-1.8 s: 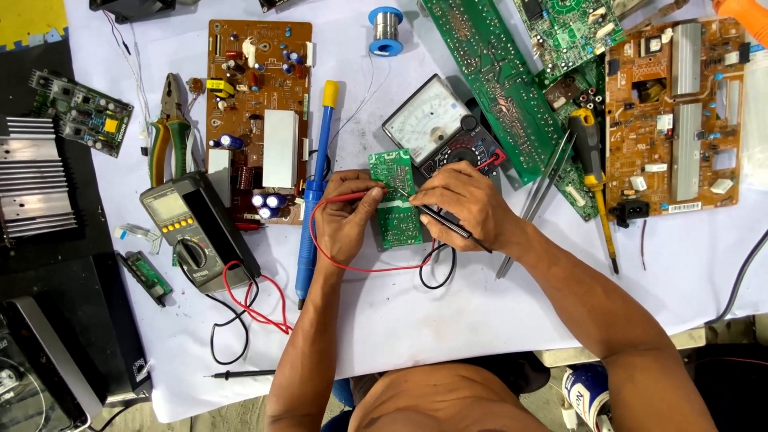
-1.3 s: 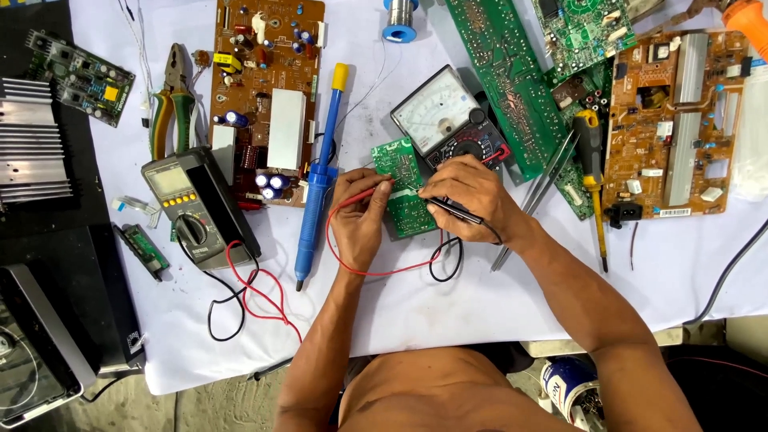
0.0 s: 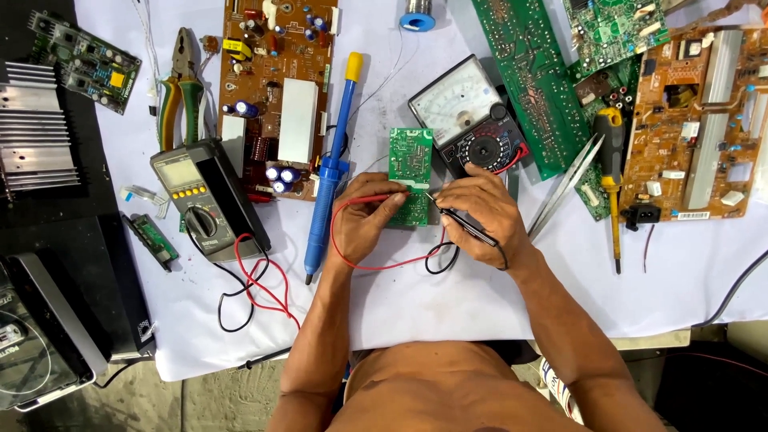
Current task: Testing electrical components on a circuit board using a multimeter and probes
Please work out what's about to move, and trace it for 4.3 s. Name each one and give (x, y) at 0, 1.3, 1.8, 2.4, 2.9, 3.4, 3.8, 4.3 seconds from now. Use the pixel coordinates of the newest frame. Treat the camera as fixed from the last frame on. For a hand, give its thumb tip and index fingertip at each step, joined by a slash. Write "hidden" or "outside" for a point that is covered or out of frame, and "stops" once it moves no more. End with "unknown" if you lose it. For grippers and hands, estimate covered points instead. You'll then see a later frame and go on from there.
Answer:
black multimeter probe: (467, 226) (471, 224) (471, 221) (456, 209) (452, 217) (452, 214) (454, 207) (453, 201)
left hand: (406, 198)/(404, 188) (414, 194)/(414, 182) (413, 193)/(413, 182) (406, 181)/(403, 170) (404, 179)/(404, 169) (404, 179)/(404, 169) (403, 176)/(403, 166) (406, 173)/(404, 161)
right hand: (440, 217)/(436, 206) (445, 213)/(441, 204) (445, 211)/(441, 202) (428, 194)/(427, 184) (423, 201)/(423, 192) (429, 197)/(428, 187) (431, 193)/(427, 185) (425, 182)/(421, 177)

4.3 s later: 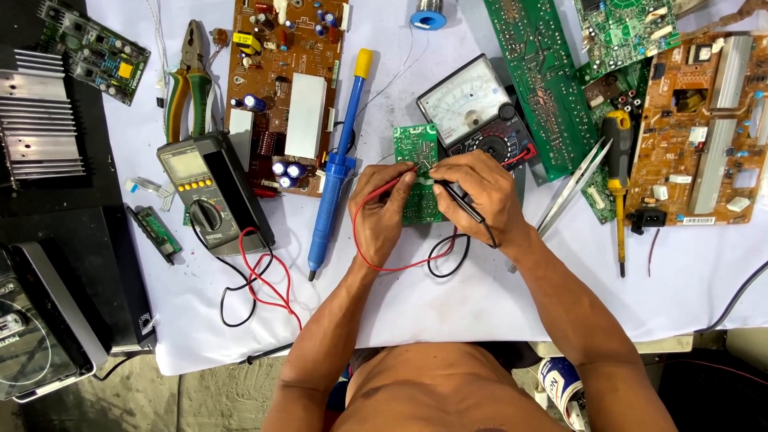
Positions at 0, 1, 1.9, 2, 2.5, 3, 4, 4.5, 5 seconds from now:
red multimeter probe: (385, 187) (379, 184) (377, 184) (379, 183) (377, 183) (376, 182) (374, 184) (368, 184) (364, 184)
left hand: (414, 173)/(412, 161) (406, 168)/(404, 159) (400, 168)/(398, 156) (405, 166)/(403, 152) (400, 168)/(400, 157) (398, 167)/(399, 158) (399, 167)/(400, 160) (393, 169)/(396, 164) (388, 169)/(393, 166)
right hand: (433, 182)/(429, 177) (428, 182)/(425, 171) (427, 181)/(424, 170) (428, 182)/(424, 171) (431, 184)/(428, 177) (425, 190)/(422, 184) (429, 188)/(426, 180) (420, 194)/(415, 186) (423, 193)/(419, 184)

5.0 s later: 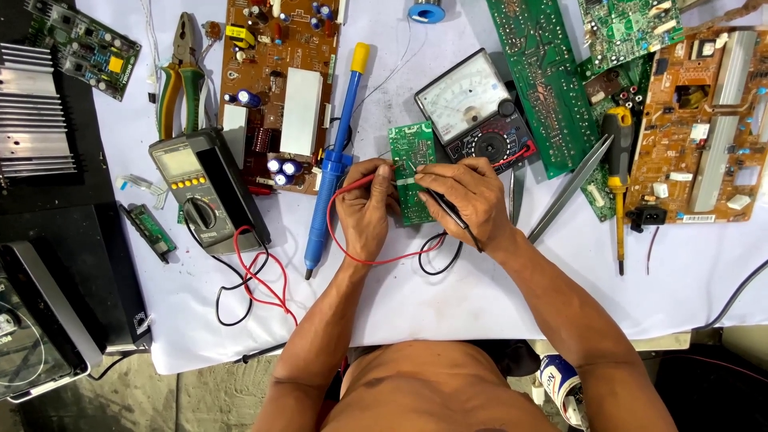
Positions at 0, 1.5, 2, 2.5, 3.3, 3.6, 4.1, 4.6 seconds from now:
red multimeter probe: (360, 182) (375, 183) (375, 183) (377, 180) (381, 180) stops
black multimeter probe: (445, 208) (451, 207) (452, 205) (451, 202) (455, 199) (459, 199) (455, 197) (457, 192)
left hand: (384, 167)/(389, 164) (400, 167)/(401, 157) (400, 167)/(401, 157) (402, 164)/(401, 154) (413, 164)/(407, 149) (419, 164)/(413, 147) (412, 161)/(408, 145) (414, 160)/(410, 146)
right hand: (420, 191)/(415, 183) (428, 187)/(425, 176) (430, 185)/(429, 175) (428, 181)/(425, 169) (434, 177)/(432, 167) (435, 180)/(433, 167) (430, 179)/(429, 167) (431, 173)/(430, 160)

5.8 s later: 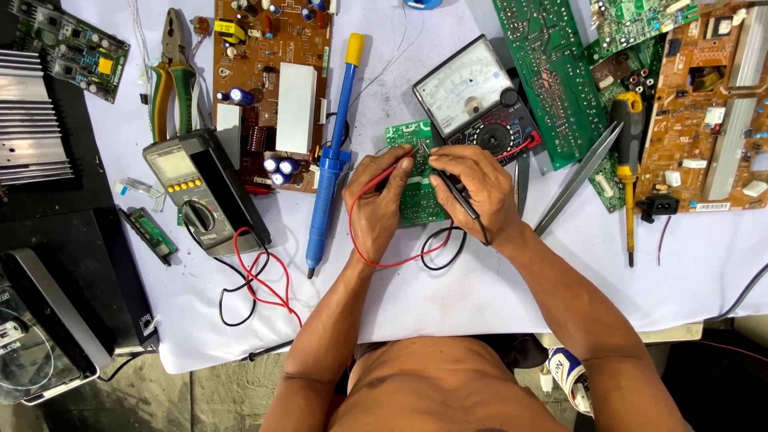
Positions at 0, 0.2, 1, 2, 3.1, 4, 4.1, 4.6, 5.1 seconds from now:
red multimeter probe: (382, 175) (383, 175) (383, 181) (378, 180) (371, 179) (372, 181) (373, 184) (401, 254) (374, 223)
black multimeter probe: (456, 194) (452, 190) (461, 201) (465, 204) (463, 208) (457, 204) (454, 207) (413, 275) (389, 261)
left hand: (414, 158)/(410, 143) (414, 158)/(410, 143) (414, 163)/(412, 149) (408, 167)/(409, 158) (396, 166)/(403, 166) (399, 163)/(402, 156) (402, 167)/(403, 156) (432, 210)/(425, 187) (383, 196)/(398, 178)
right hand: (431, 174)/(427, 162) (428, 170)/(425, 157) (433, 181)/(429, 172) (436, 186)/(432, 180) (432, 191)/(430, 182) (432, 187)/(427, 175) (426, 189)/(423, 179) (417, 258)/(412, 243) (566, 219)/(552, 213)

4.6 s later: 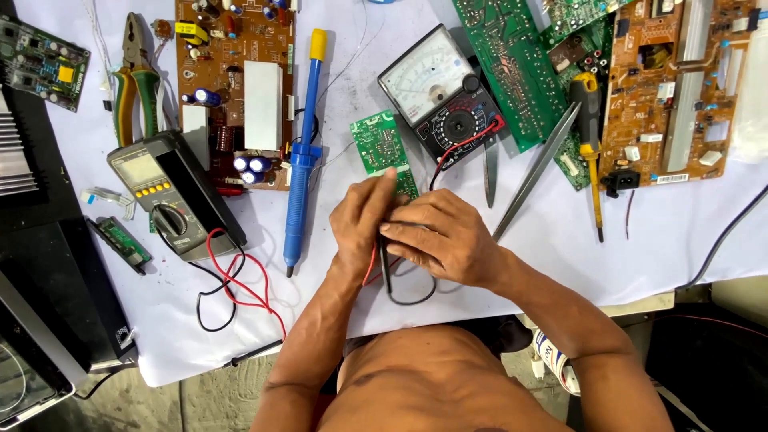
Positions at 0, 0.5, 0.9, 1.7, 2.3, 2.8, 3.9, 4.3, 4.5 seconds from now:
red multimeter probe: (374, 242) (344, 211) (327, 205) (356, 195) (359, 195) (352, 196) (326, 186) (328, 179) (327, 179)
black multimeter probe: (384, 258) (359, 245) (341, 230) (376, 206) (379, 209) (375, 210) (363, 216) stops
long metal tweezers: (536, 172) (536, 172) (582, 247) (459, 189) (465, 193) (468, 192) (463, 197) (461, 196) (477, 198)
left hand: (403, 197)/(392, 174) (350, 183)/(365, 165) (330, 169)/(347, 158) (365, 155)/(352, 126) (368, 156)/(348, 127) (364, 158)/(350, 130) (349, 166)/(348, 148) (357, 159)/(350, 155) (357, 159)/(355, 160)
right hand: (387, 242)/(382, 227) (533, 197)/(520, 193) (537, 221)/(543, 221) (395, 167)/(392, 158) (402, 165)/(396, 158) (404, 168)/(398, 163) (405, 172)/(402, 160) (403, 172)/(399, 164) (406, 174)/(400, 169)

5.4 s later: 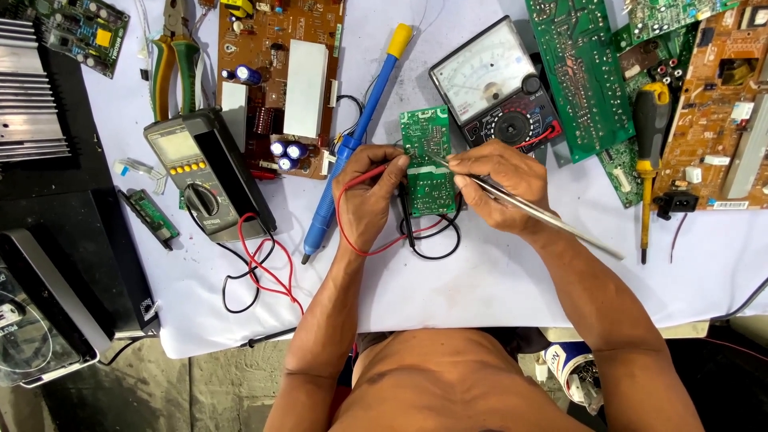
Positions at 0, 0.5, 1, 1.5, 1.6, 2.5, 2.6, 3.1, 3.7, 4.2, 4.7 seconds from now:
red multimeter probe: (372, 173) (380, 170) (381, 170) (381, 166) (381, 167) (384, 168) (380, 168) (383, 172) stops
left hand: (404, 157)/(398, 155) (413, 150)/(407, 142) (419, 153)/(413, 147) (418, 151)/(414, 145) (419, 150)/(415, 143) (422, 152)/(415, 144) (419, 154)/(413, 150) (421, 163)/(415, 155) (424, 156)/(418, 145) stops
right hand: (457, 172)/(453, 169) (462, 166)/(460, 164) (458, 172)/(453, 163) (462, 171)/(458, 165) (463, 168)/(461, 162) (455, 172)/(455, 166) (457, 173)/(457, 169) (464, 175)/(463, 172) (465, 166)/(466, 160) stops

